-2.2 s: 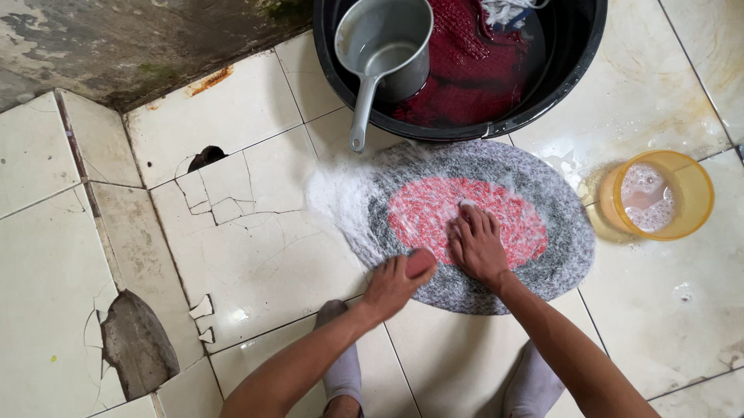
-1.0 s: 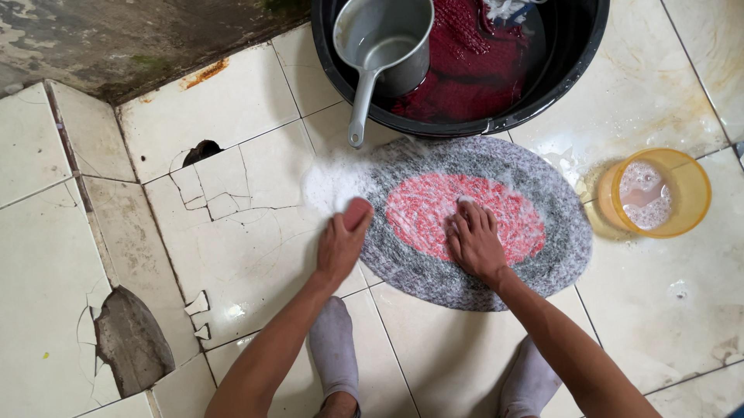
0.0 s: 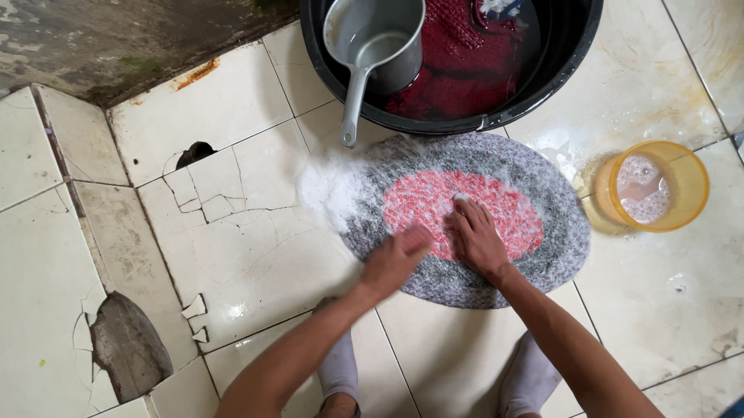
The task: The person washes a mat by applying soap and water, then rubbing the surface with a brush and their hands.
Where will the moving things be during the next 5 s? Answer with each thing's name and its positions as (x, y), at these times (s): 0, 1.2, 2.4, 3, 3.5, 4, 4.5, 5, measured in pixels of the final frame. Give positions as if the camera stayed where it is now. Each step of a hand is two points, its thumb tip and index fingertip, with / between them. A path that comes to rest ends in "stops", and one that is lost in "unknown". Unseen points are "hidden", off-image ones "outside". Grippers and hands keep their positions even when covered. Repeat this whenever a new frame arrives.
red scrub brush: (412, 242) (392, 205) (413, 218) (375, 177) (419, 212) (416, 204) (388, 175) (413, 213)
left hand: (422, 253)/(430, 243) (385, 218)/(411, 205) (409, 235)/(431, 223) (385, 196)/(391, 173) (410, 228)/(434, 215) (414, 224)/(434, 209) (388, 195)/(406, 175) (406, 231)/(428, 215)

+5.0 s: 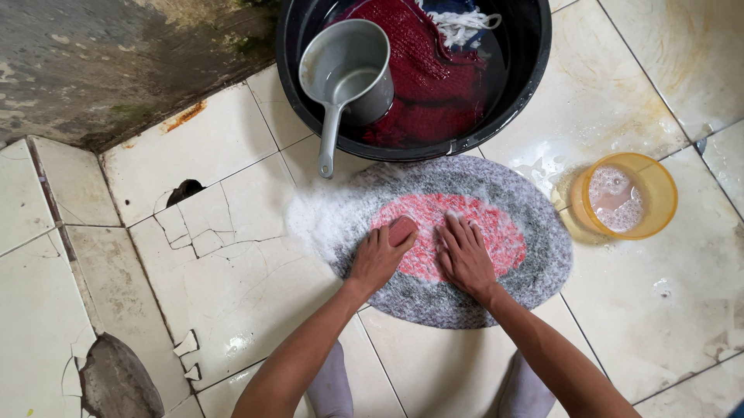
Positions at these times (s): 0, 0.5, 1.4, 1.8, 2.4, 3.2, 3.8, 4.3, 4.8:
red scrub brush: (400, 231) (362, 184) (364, 175) (382, 207) (388, 218) (388, 215) (398, 207) (344, 173) (389, 224)
left hand: (395, 249)/(414, 232) (359, 204)/(375, 186) (367, 190)/(375, 172) (381, 223)/(399, 203) (393, 238)/(405, 218) (393, 238)/(407, 217) (409, 216)/(395, 214) (350, 188)/(353, 172) (388, 245)/(406, 226)

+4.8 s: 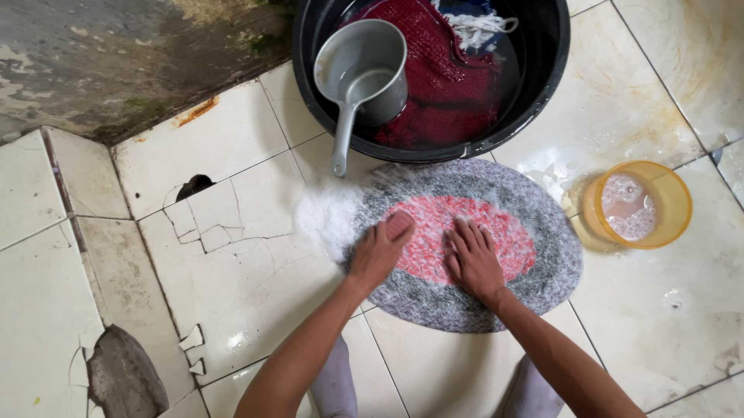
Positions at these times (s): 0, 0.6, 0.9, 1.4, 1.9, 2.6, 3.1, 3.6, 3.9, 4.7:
red scrub brush: (396, 226) (406, 254) (357, 211) (372, 242) (373, 263) (356, 248) (370, 271) (349, 232) (384, 282) (378, 255)
left hand: (394, 247)/(414, 229) (403, 272)/(425, 255) (364, 230)/(375, 208) (383, 256)/(380, 239) (365, 279)/(390, 265) (344, 263)/(371, 247) (363, 286)/(386, 272) (355, 251)/(355, 230) (370, 291)/(400, 285) (367, 268)/(395, 260)

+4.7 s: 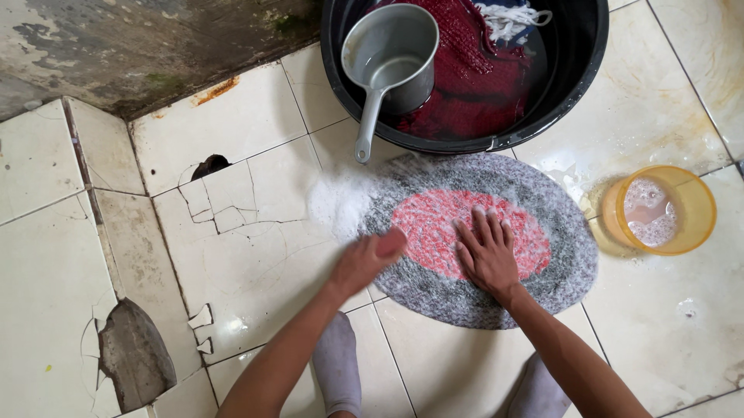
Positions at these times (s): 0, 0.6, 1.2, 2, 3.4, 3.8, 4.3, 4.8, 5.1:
red scrub brush: (388, 244) (404, 241) (391, 220) (360, 185) (341, 193) (348, 214) (374, 204) (368, 202) (353, 202)
left hand: (377, 256)/(405, 249) (391, 257)/(420, 246) (388, 235)/(410, 223) (368, 201)/(374, 180) (352, 206)/(349, 183) (359, 230)/(360, 205) (380, 225)/(375, 201) (378, 216)/(369, 194) (366, 214)/(353, 192)
right hand: (459, 247)/(459, 220) (460, 248)/(460, 221) (458, 248)/(457, 220) (457, 247)/(457, 221) (456, 278)/(452, 250) (464, 282)/(458, 255) (464, 171)/(474, 177) (372, 102)/(389, 116) (409, 93)/(417, 100)

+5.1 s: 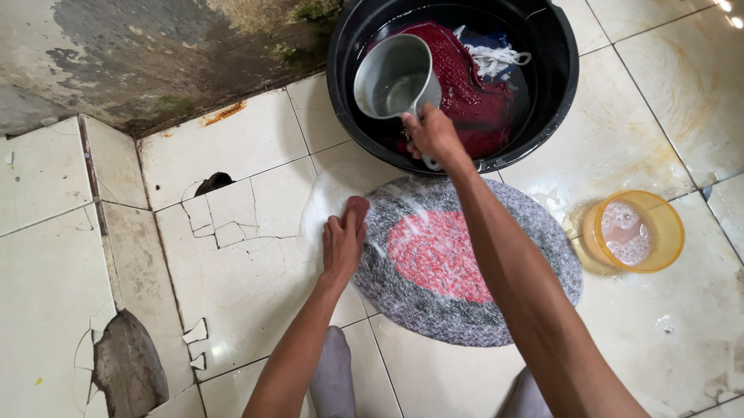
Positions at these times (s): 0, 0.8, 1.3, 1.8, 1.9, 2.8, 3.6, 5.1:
red scrub brush: (353, 215) (330, 225) (334, 220) (326, 229) stops
gray plastic water dipper: (398, 79) (400, 103) (428, 95) (569, 159) (584, 175) (551, 245) (538, 254) (609, 256)
left hand: (364, 226)/(353, 206) (342, 235)/(328, 214) (343, 234)/(332, 213) (402, 253)/(403, 235) (408, 256)/(409, 236) (434, 270)/(427, 235) (460, 274)/(474, 253) (519, 250)/(507, 218)
right hand: (407, 115)/(414, 122) (407, 139)/(420, 141) (450, 127)/(450, 147) (626, 257)/(599, 259) (639, 282)/(610, 281) (571, 316)/(565, 323) (558, 326)/(554, 331) (617, 337)/(615, 345)

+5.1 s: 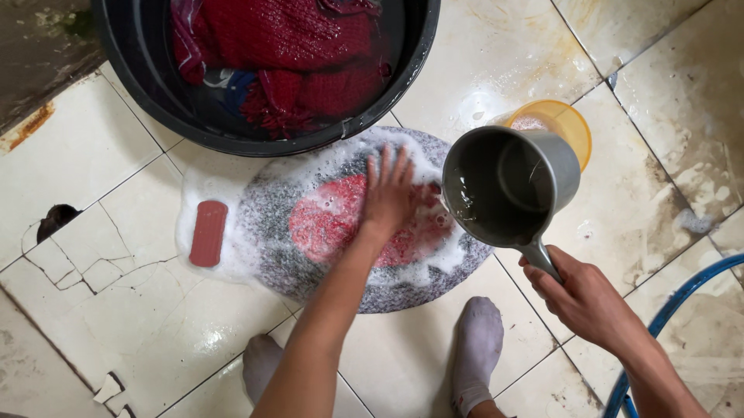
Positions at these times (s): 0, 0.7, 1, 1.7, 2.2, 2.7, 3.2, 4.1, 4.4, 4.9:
gray plastic water dipper: (509, 187) (494, 185) (473, 188) (407, 197) (367, 199) (358, 186) (321, 19) (216, 13) (211, 14) (201, 5)
left hand: (430, 187)/(412, 153) (379, 184)/(363, 150) (328, 189)/(304, 155) (335, 245)/(322, 210) (291, 231)/(265, 202) (315, 239)/(303, 206) (326, 236)/(319, 204) (294, 225)/(275, 193) stops
right hand: (527, 269)/(527, 274) (513, 266)/(517, 269) (492, 270)/(497, 272) (442, 282)/(454, 276) (414, 289)/(424, 277) (408, 285)/(413, 264) (361, 101)/(349, 118) (248, 86)/(276, 96) (242, 87)/(268, 96) (248, 51)/(256, 85)

